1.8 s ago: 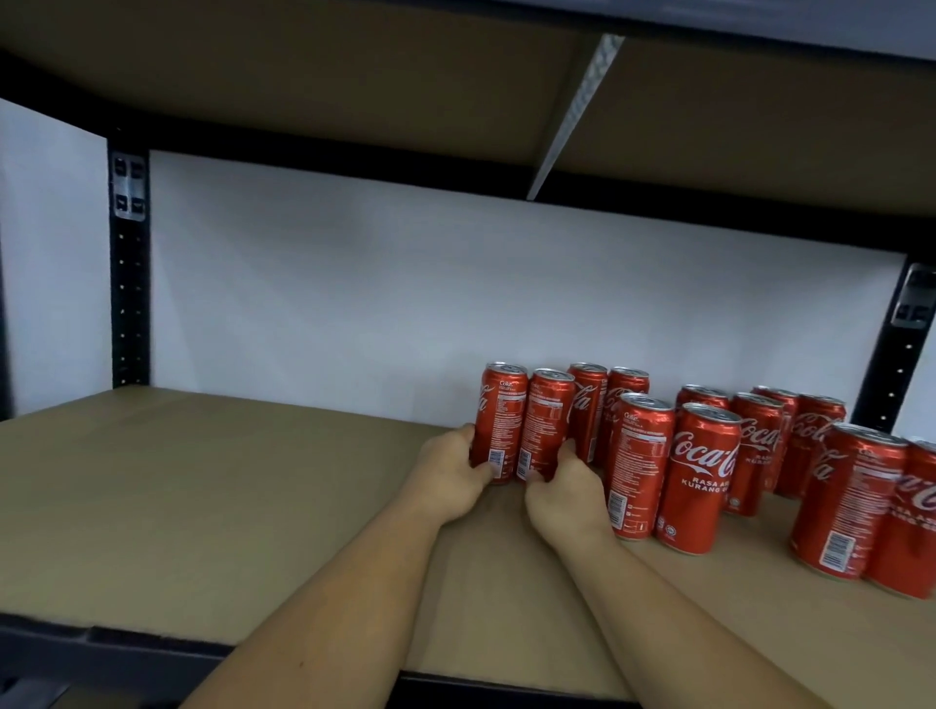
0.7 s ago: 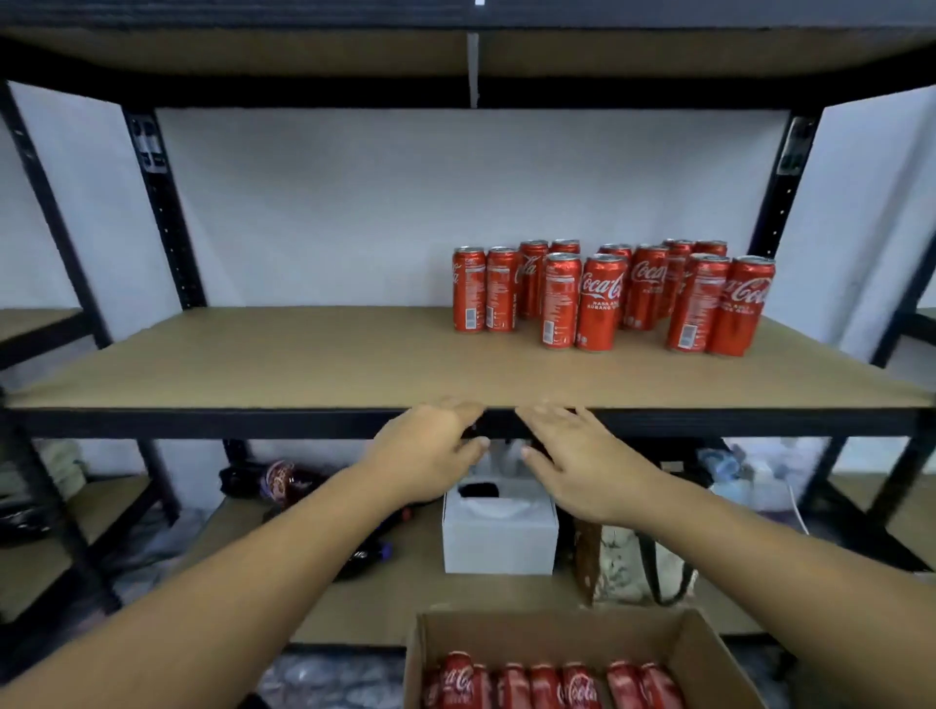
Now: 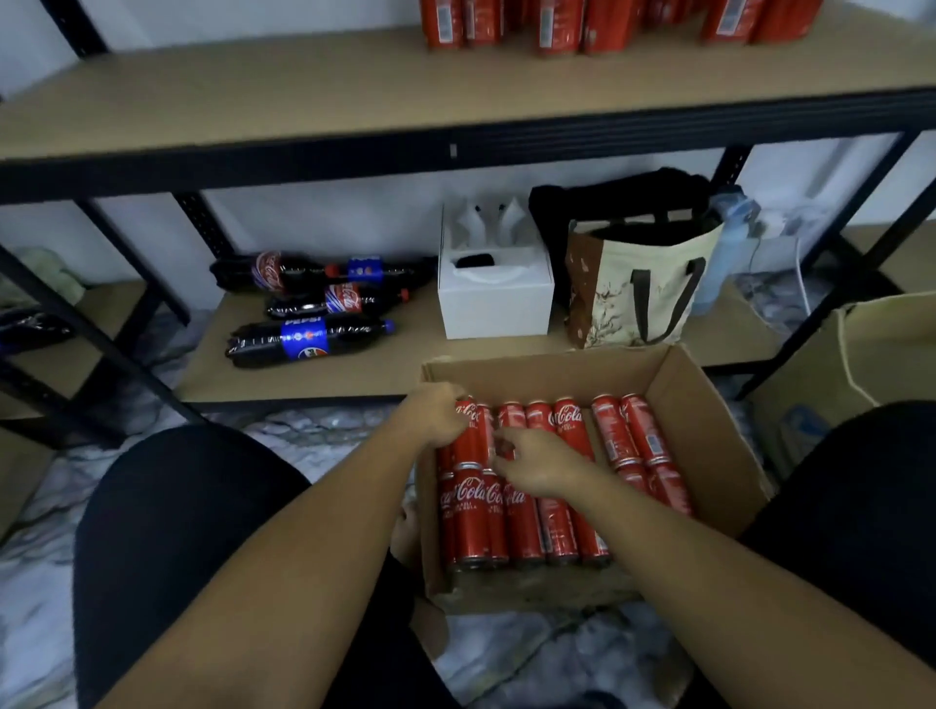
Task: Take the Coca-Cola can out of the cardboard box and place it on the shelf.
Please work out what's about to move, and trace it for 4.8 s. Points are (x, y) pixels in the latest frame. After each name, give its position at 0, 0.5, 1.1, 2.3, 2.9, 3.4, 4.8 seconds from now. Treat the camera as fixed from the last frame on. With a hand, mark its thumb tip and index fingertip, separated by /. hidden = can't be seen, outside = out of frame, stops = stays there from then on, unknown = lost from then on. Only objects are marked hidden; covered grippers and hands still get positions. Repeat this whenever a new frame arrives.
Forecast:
red Coca-Cola can: (468, 434) (465, 420) (471, 415) (510, 454) (517, 299) outside outside
red Coca-Cola can: (471, 515) (472, 508) (477, 517) (545, 453) (577, 288) outside outside
left hand: (466, 418)/(465, 413) (483, 436)/(452, 410) (486, 433)/(450, 391) (517, 482)/(505, 436) (529, 319)/(522, 244) outside (340, 19)/outside
right hand: (485, 460)/(492, 440) (467, 505)/(484, 490) (467, 504)/(480, 488) (528, 469)/(546, 432) (559, 296)/(580, 238) outside (364, 3)/(379, 3)

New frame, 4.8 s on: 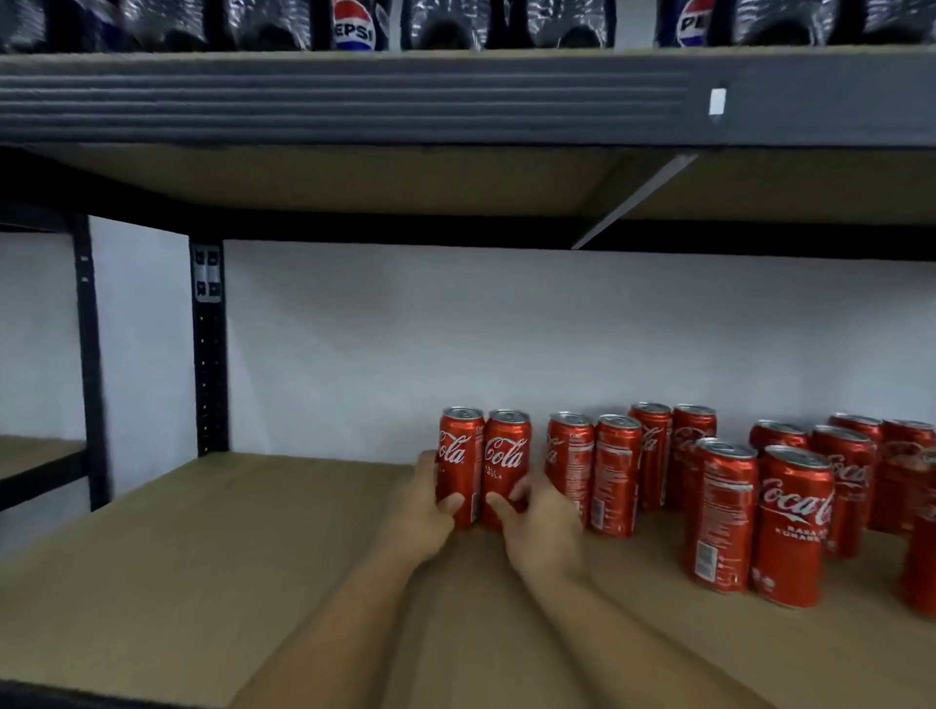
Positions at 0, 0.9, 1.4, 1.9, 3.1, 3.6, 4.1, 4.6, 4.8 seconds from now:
red Coca-Cola can: (459, 466) (460, 447) stops
red Coca-Cola can: (505, 468) (500, 448) (493, 440) stops
left hand: (463, 496)/(451, 458) (457, 503)/(453, 460) (479, 547)/(471, 545) outside outside outside outside outside outside
right hand: (493, 493)/(511, 498) (495, 513)/(496, 484) (507, 568)/(513, 568) outside outside outside outside outside outside

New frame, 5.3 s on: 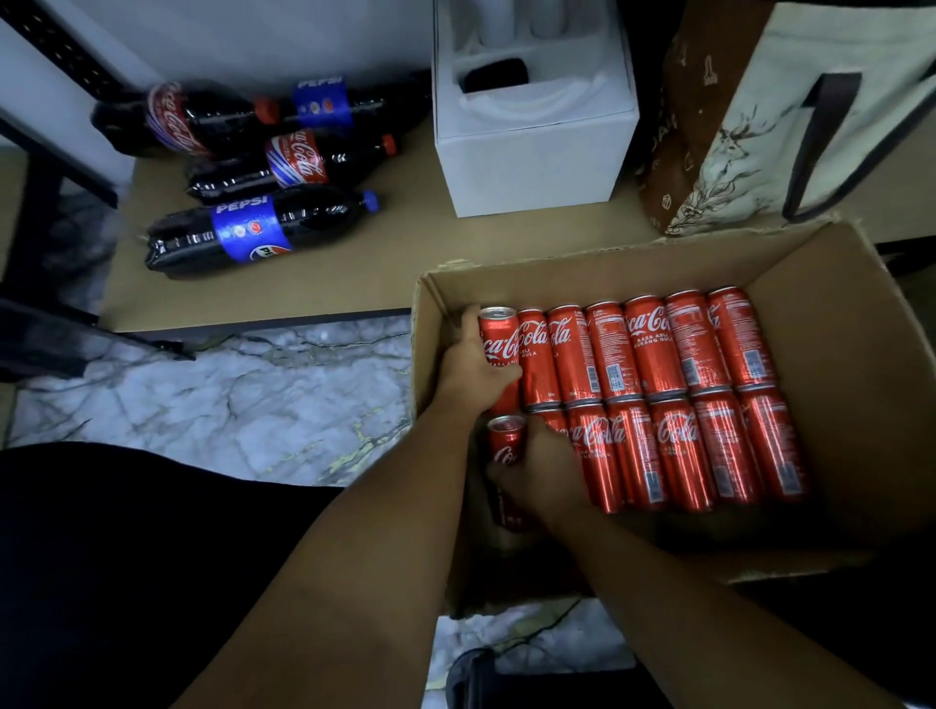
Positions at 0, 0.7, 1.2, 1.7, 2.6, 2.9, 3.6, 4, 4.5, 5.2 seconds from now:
red Coca-Cola can: (500, 352) (504, 367) (494, 319) outside outside outside outside outside outside outside
red Coca-Cola can: (507, 468) (515, 437) (566, 375) hidden hidden outside outside outside outside outside
left hand: (519, 368)/(484, 308) (511, 391)/(493, 355) (500, 374)/(509, 295) unknown
right hand: (491, 469)/(514, 420) (497, 458)/(515, 414) (539, 385)/(567, 313) unknown

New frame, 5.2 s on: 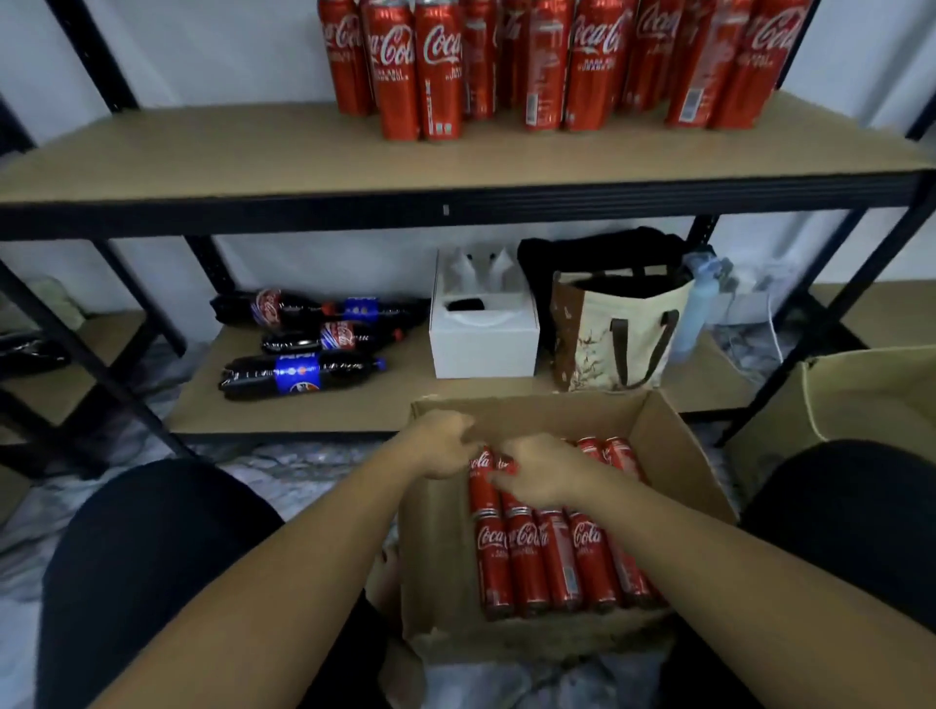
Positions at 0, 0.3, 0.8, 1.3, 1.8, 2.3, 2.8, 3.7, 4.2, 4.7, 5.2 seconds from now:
red Coca-Cola can: (484, 479) (484, 479) (481, 452) (477, 449) (459, 473) (457, 484) (445, 416) (263, 67) (261, 84) (246, 80) (241, 73)
red Coca-Cola can: (494, 564) (494, 564) (484, 559) (476, 565) (484, 513) (481, 511) (491, 424) (330, 80) (326, 95) (293, 76) (277, 64)
left hand: (484, 444)/(476, 435) (474, 487)/(472, 481) (497, 470)/(478, 471) (487, 475)/(463, 454) (466, 502)/(451, 475) (458, 515)/(448, 478) (449, 444)/(451, 410) (284, 29)/outside (293, 110)/(270, 73) (265, 98)/(246, 79) (251, 102)/(241, 93)
right hand: (487, 472)/(499, 462) (484, 527)/(488, 522) (478, 531)/(489, 528) (465, 554)/(480, 531) (474, 529)/(487, 503) (472, 528)/(485, 495) (483, 434)/(490, 400) (306, 26)/outside (334, 138)/(326, 61) (287, 114)/(312, 80) (290, 113)/(294, 117)

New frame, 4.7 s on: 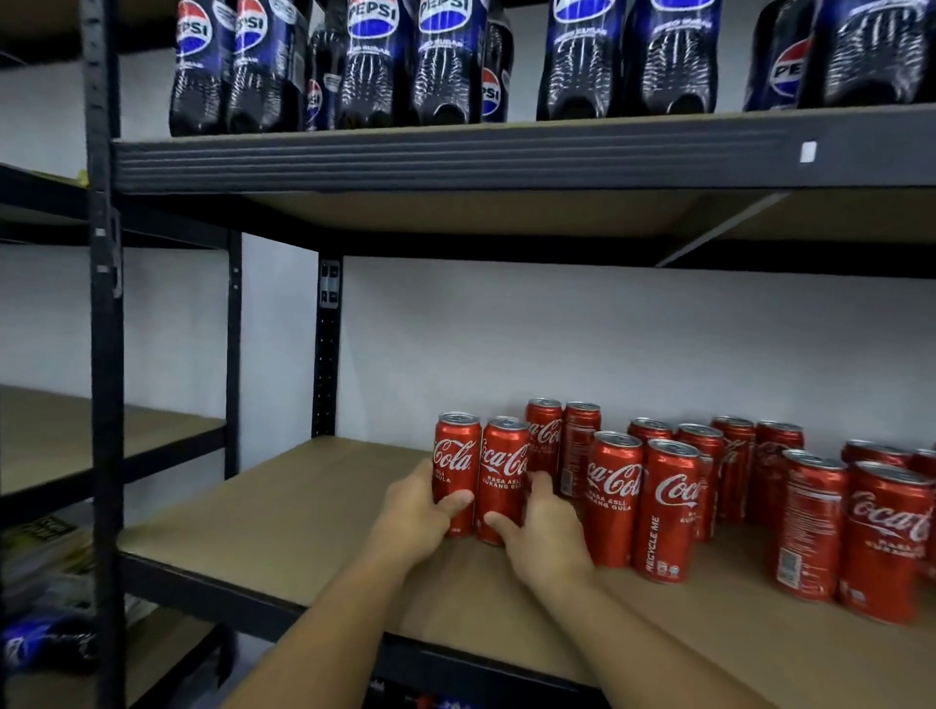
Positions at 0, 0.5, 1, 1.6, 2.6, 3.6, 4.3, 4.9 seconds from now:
red Coca-Cola can: (455, 474) (445, 446) (445, 445) (443, 443) (433, 441) stops
red Coca-Cola can: (503, 479) (486, 452) (484, 450) (482, 447) (470, 444) stops
left hand: (467, 493)/(452, 467) (443, 476)/(435, 464) (440, 496)/(437, 467) (432, 504)/(425, 463) outside outside outside outside
right hand: (486, 515)/(518, 481) (479, 497)/(483, 504) (475, 507)/(474, 495) (476, 515)/(476, 491) outside outside outside outside

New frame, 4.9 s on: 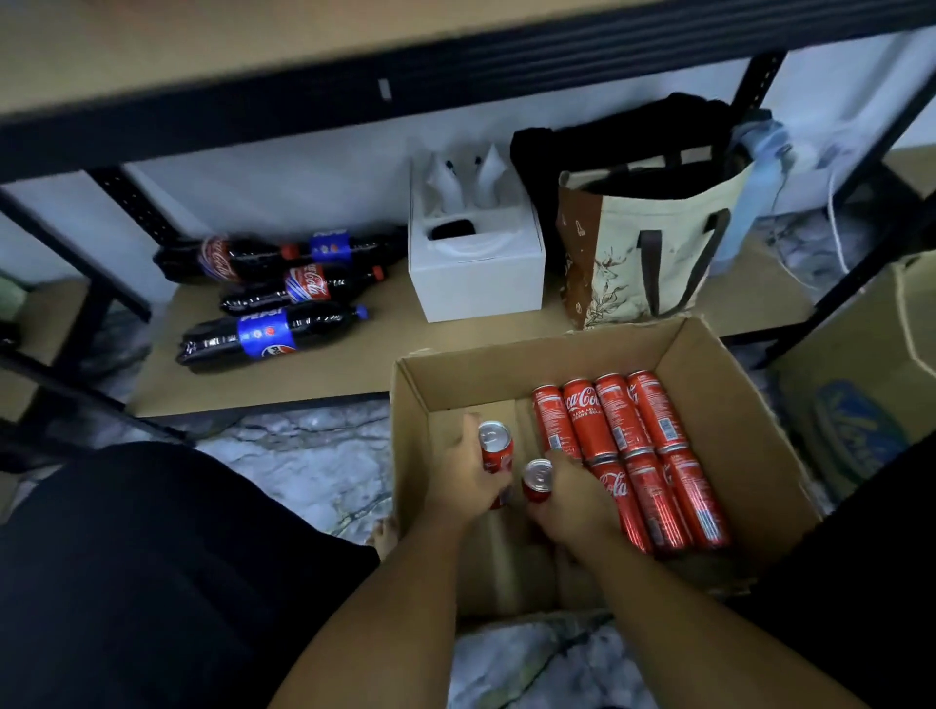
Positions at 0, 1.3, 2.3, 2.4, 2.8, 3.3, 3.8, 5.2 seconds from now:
red Coca-Cola can: (494, 455) (488, 476) outside outside outside outside outside outside
red Coca-Cola can: (538, 484) (520, 487) outside outside outside outside outside outside
left hand: (513, 476)/(483, 425) (495, 492)/(487, 456) outside outside outside outside outside (531, 494)/(517, 471)
right hand: (521, 492)/(543, 472) (519, 503)/(518, 465) outside outside outside outside outside (554, 540)/(559, 514)

